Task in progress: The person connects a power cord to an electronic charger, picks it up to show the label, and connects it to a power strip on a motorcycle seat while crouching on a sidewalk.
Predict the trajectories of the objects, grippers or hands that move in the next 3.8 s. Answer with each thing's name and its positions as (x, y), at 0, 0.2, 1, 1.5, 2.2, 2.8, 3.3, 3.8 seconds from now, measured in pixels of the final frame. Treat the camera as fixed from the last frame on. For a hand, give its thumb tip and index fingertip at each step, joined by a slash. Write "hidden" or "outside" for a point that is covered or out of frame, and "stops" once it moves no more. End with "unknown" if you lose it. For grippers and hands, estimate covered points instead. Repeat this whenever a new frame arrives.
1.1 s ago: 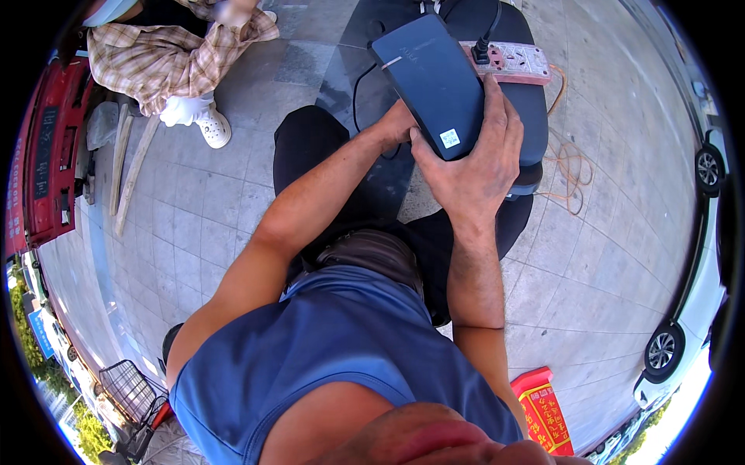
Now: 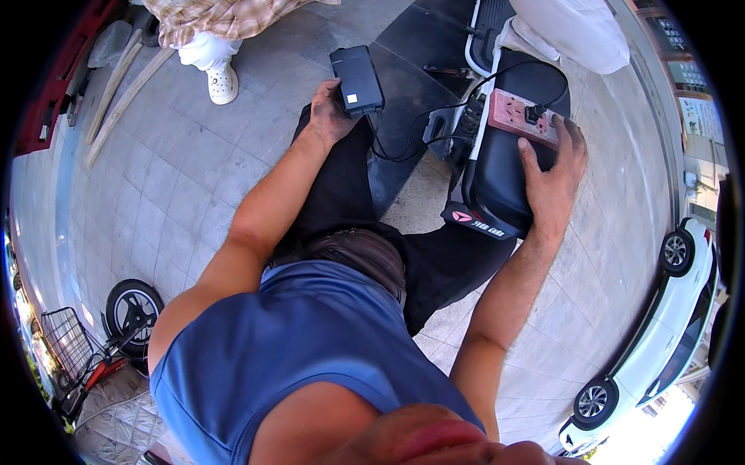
black battery charger: (357, 79) (360, 77) (368, 56) (367, 36) (383, 19) stops
pink power strip: (526, 119) (528, 118) (527, 119) (522, 120) (522, 119) (528, 132) (532, 143) (539, 149)
left hand: (336, 80)/(359, 73) (340, 77)/(359, 72) (349, 56)/(367, 51) (339, 35)/(361, 37) (484, 103)/(483, 85) (526, 117)/(532, 101) (528, 132)/(533, 115) (532, 139)/(538, 122)

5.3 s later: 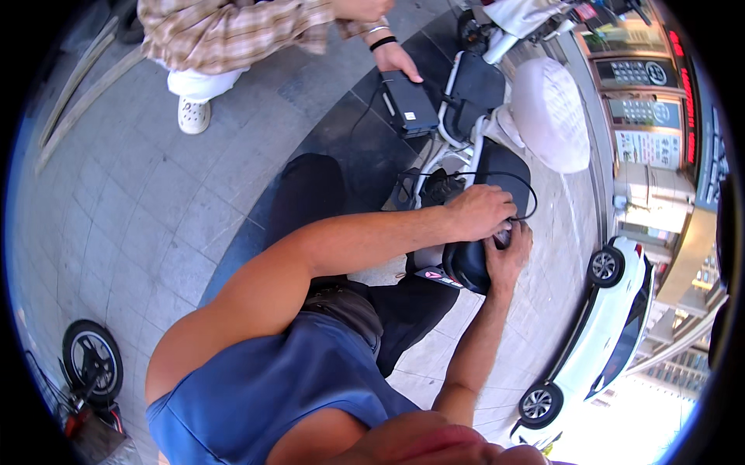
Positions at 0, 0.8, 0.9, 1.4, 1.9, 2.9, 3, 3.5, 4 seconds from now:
pink power strip: (503, 235) (489, 217) (501, 215) (517, 215) (509, 214) (502, 213) (503, 212) (502, 214) (512, 222)
black power cord with plug: (511, 219) (513, 155) hidden hidden hidden hidden hidden hidden hidden
black charging cable with connector: hidden hidden hidden hidden (449, 214) (450, 213) (449, 216) (443, 195) (452, 64)
left hand: (503, 228)/(506, 215) (530, 173)/(521, 162) (509, 145)/(501, 142) (443, 212)/(439, 201) (444, 226)/(451, 206) (440, 222)/(442, 204) (439, 223)/(439, 205) (415, 194)/(415, 173) (413, 54)/(420, 25)
right hand: (486, 234)/(509, 221) (480, 230)/(509, 211) (490, 228)/(519, 215) (506, 225)/(533, 217) (501, 228)/(528, 216) (494, 229)/(522, 214) (494, 228)/(522, 213) (495, 230)/(523, 215) (509, 244)/(537, 227)

